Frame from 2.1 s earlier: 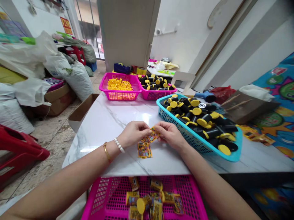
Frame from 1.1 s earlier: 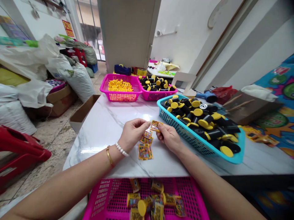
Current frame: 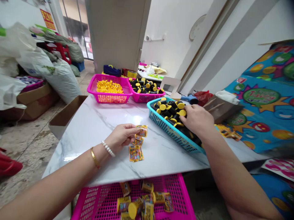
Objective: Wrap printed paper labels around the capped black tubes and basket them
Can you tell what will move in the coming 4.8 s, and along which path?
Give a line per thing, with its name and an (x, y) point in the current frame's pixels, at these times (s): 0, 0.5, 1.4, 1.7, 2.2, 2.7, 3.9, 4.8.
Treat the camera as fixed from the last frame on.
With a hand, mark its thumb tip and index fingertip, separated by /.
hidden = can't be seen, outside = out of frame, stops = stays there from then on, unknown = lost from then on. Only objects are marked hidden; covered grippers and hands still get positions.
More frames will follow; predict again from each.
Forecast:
black tube with yellow cap: hidden (152, 126) (153, 124) (148, 126) (147, 129) (148, 128) (142, 139) (142, 133)
yellow printed label: (142, 130) (141, 127) (138, 124) (139, 125) (139, 128) (139, 127) (138, 139) (141, 133)
left hand: (143, 129)/(140, 132) (139, 126)/(139, 127) (138, 123)/(138, 124) (138, 123)/(136, 125) (139, 124)/(136, 126) (140, 124)/(138, 126) (145, 135)/(146, 139) (146, 136)/(145, 133)
right hand: (182, 114)/(185, 110) (157, 123)/(153, 121) (156, 124)/(154, 123) (152, 125)/(151, 125) (151, 128)/(152, 127) (152, 130)/(153, 126) (146, 142)/(142, 133) (148, 135)/(144, 132)

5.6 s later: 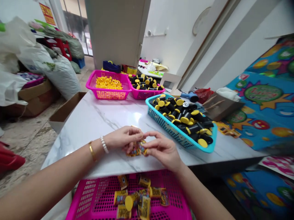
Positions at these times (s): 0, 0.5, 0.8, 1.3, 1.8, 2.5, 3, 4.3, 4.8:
black tube with yellow cap: (144, 148) (159, 204) stops
yellow printed label: (143, 147) (157, 202) stops
black tube with yellow cap: hidden hidden (165, 133) (145, 137) stops
yellow printed label: hidden hidden (135, 132) (139, 131) (142, 130) (132, 131) (141, 130) (143, 124) (136, 123)
left hand: (145, 135)/(146, 140) (138, 129)/(138, 132) (133, 129)/(135, 129) (138, 129)/(140, 129) (141, 130)/(142, 124) (129, 130)/(134, 127) (139, 128)/(139, 130) (139, 122)/(139, 124) (137, 122)/(136, 123)
right hand: (148, 153)/(145, 149) (190, 121)/(180, 117) (168, 136)/(167, 127) (154, 135)/(154, 128) (144, 128)/(148, 134) (153, 137)/(153, 133) (143, 128)/(144, 132) (147, 123)/(147, 133) (146, 129)/(144, 124)

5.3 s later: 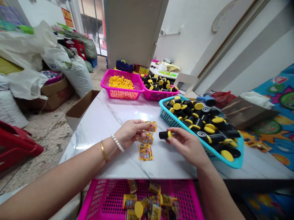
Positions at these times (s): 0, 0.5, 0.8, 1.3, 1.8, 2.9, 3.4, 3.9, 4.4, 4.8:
black tube with yellow cap: (165, 134) (161, 127) (161, 128) (161, 130) (160, 131) (157, 134) (154, 136) (154, 139) (167, 194) (172, 184)
yellow printed label: (152, 126) (151, 125) (151, 126) (151, 128) (150, 128) (148, 130) (152, 135) (152, 139) (166, 192) (172, 184)
left hand: (152, 124)/(151, 127) (152, 123)/(150, 126) (152, 123)/(149, 126) (152, 124)/(149, 127) (151, 123)/(149, 127) (154, 137)/(153, 134) (155, 137)/(156, 133) (158, 132)/(154, 138) (156, 138)/(152, 139) (146, 134)/(147, 135)
right hand: (169, 138)/(166, 130) (167, 125)/(164, 124) (166, 127)/(165, 125) (166, 127)/(164, 127) (164, 129)/(163, 129) (161, 139)/(162, 129) (158, 140)/(159, 132) (159, 142)/(155, 133) (180, 195)/(175, 179) (208, 137)/(203, 130)

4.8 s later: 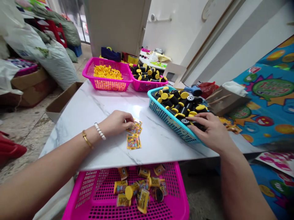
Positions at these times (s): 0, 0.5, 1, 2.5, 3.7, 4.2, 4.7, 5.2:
black tube with yellow cap: hidden hidden (188, 121) (148, 135) stops
yellow printed label: (136, 126) (136, 126) (136, 127) (139, 121) (141, 117) stops
left hand: (133, 124)/(134, 125) (133, 123)/(135, 120) (134, 127)/(135, 126) (138, 123)/(140, 113) (139, 116)/(139, 115) (139, 118)/(139, 117) (138, 117)/(133, 115) (140, 117)/(137, 117)
right hand: (190, 123)/(186, 117) (186, 124)/(183, 120) (183, 125)/(186, 112) (145, 115)/(145, 121) (145, 112)/(147, 123) (144, 116)/(146, 125) (142, 117)/(143, 125) (144, 116)/(143, 121)

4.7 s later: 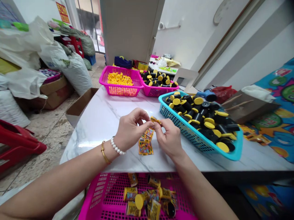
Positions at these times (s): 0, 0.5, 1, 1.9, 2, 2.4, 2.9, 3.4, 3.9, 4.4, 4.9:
black tube with yellow cap: (162, 141) (162, 141) (162, 141) (164, 133) (162, 135) (168, 129) (161, 124) (160, 124) (149, 128) (149, 130) (158, 135)
yellow printed label: (156, 121) (155, 122) (155, 124) (152, 122) (151, 121) (153, 123) (150, 121) (151, 120) (147, 126) (146, 129) (156, 134)
left hand: (152, 123)/(148, 121) (155, 123)/(151, 122) (156, 124)/(154, 124) (152, 120)/(150, 122) (152, 119)/(150, 121) (151, 120)/(151, 122) (150, 118)/(148, 119) (155, 123)/(152, 116) (155, 131)/(156, 126) (156, 129)/(154, 129) (158, 130)/(155, 136)
right hand: (156, 123)/(157, 131) (158, 122)/(157, 127) (162, 125)/(158, 126) (164, 135)/(164, 128) (164, 136)/(164, 128) (172, 128)/(169, 122) (166, 124)/(163, 122) (163, 128)/(164, 121) (154, 134)/(152, 124) (152, 136)/(153, 130) (160, 140)/(159, 130)

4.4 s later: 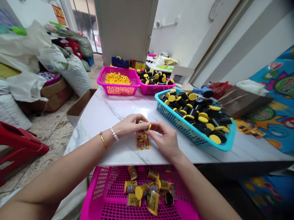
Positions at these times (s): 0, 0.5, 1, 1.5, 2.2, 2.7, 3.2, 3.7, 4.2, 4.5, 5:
black tube with yellow cap: (146, 126) (154, 131) (153, 137) (168, 189) stops
yellow printed label: (144, 125) (153, 130) (152, 135) (166, 187) stops
black tube with yellow cap: hidden hidden hidden hidden (164, 141) (166, 131) (164, 130) stops
yellow printed label: hidden hidden hidden (146, 128) (146, 128) (145, 128) (154, 129) (154, 132) (157, 131) (155, 132) (155, 129)
left hand: (151, 124)/(150, 124) (152, 124)/(150, 130) (153, 125)/(153, 134) (150, 125)/(148, 127) (144, 127)/(146, 126) (143, 124)/(144, 125) (155, 131)/(158, 127) (153, 133)/(153, 128) (151, 118)/(151, 127) (154, 124)/(150, 130) (154, 130)/(151, 131)
right hand: (148, 131)/(149, 125) (155, 133)/(153, 125) (157, 140)/(155, 134) (200, 121)/(201, 117) (167, 143)/(166, 139) (162, 135)/(163, 126) (156, 131)/(158, 135) (148, 140)/(151, 139) (159, 128)/(158, 138) (158, 130)/(157, 140) (155, 133)/(155, 141)

